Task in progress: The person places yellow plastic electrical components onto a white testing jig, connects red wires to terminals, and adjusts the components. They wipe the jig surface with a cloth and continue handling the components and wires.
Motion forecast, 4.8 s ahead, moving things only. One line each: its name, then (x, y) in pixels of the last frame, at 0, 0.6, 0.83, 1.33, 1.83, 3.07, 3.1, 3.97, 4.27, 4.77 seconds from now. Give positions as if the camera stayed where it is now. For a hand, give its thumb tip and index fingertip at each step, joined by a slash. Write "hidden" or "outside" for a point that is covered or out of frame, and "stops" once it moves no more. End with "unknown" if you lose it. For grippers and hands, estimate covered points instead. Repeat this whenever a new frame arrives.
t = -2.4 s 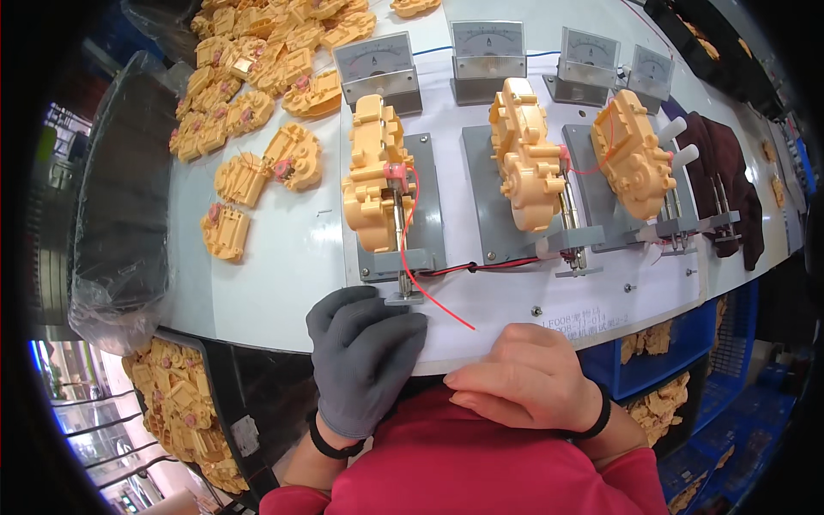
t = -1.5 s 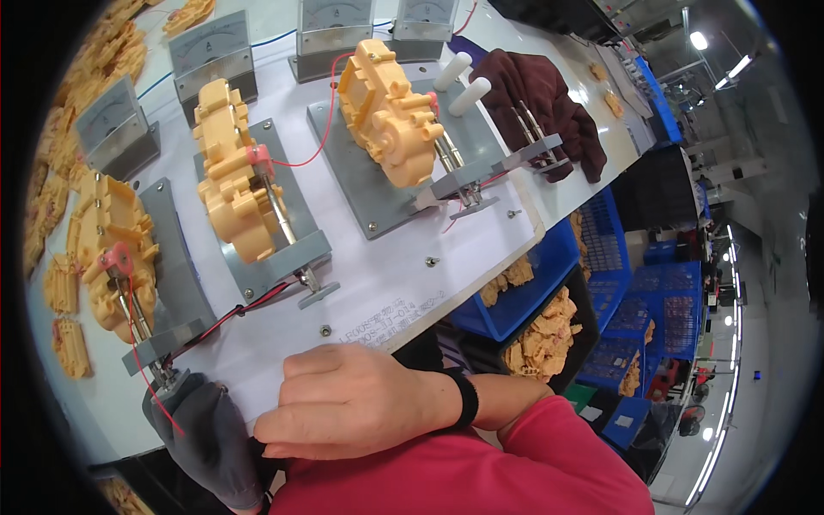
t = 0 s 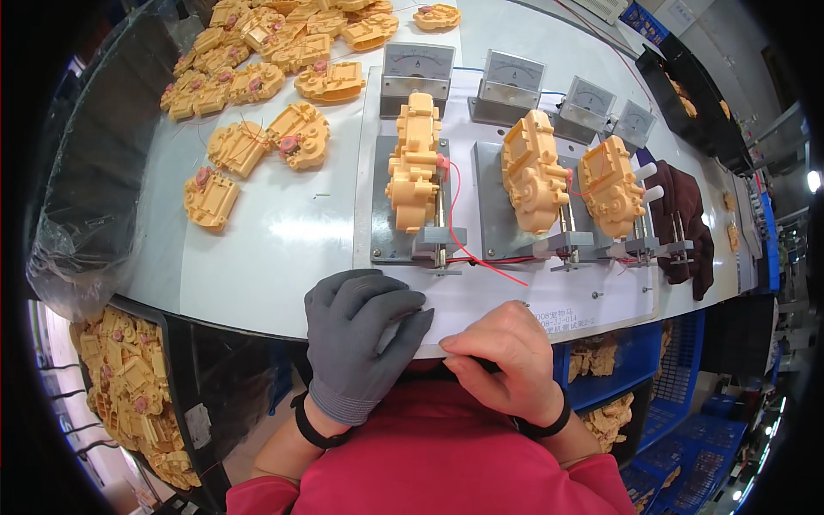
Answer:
left hand: (414, 315)/(412, 301) (433, 316)/(421, 300) (434, 319)/(422, 301) (435, 318)/(426, 299) (433, 322)/(426, 306) (363, 309)/(354, 234) (356, 292)/(344, 210) (394, 116)/(381, 76) (366, 108)/(366, 69) (371, 116)/(371, 71)
right hand: (445, 356)/(451, 343) (485, 340)/(507, 304) (498, 328)/(530, 274) (494, 308)/(535, 232) (488, 311)/(533, 234) (442, 304)/(469, 236) (439, 305)/(465, 236) (416, 313)/(432, 244) stops

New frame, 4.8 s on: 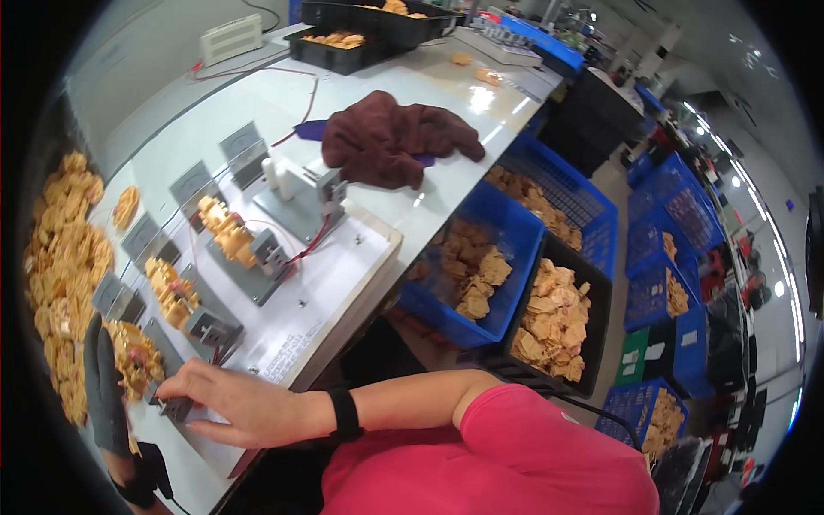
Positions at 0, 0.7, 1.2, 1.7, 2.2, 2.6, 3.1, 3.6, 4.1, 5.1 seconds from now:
yellow plastic gearbox with red wire: (134, 357) (134, 357) (134, 357) (137, 359) (131, 370) (132, 378) (131, 378) (137, 357) hidden hidden
left hand: (115, 349)/(103, 318) (132, 358)/(110, 319) (120, 365)/(107, 332) (142, 386)/(126, 344) (139, 391)/(111, 348) (153, 428)/(120, 394) (123, 384)/(105, 346) (136, 334)/(112, 306) (149, 339)/(133, 320) unknown
right hand: (201, 429)/(167, 394) (223, 411)/(193, 377) (221, 409)/(191, 374) (224, 415)/(188, 379) (233, 405)/(198, 366) (240, 400)/(203, 355) (236, 405)/(195, 362) (210, 425)/(170, 386) (225, 405)/(198, 384) (224, 400)/(189, 372)

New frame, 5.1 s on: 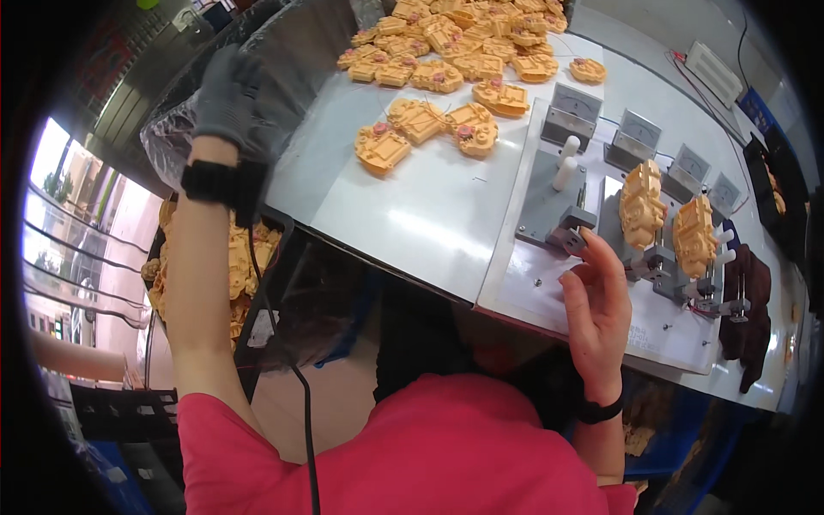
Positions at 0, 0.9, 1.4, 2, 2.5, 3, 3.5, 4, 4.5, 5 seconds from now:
left hand: (232, 51)/(237, 49) (510, 249)/(526, 212) (487, 255)/(506, 223) stops
right hand: (566, 280)/(583, 235) (629, 329)/(638, 310) (603, 314)/(611, 306) stops

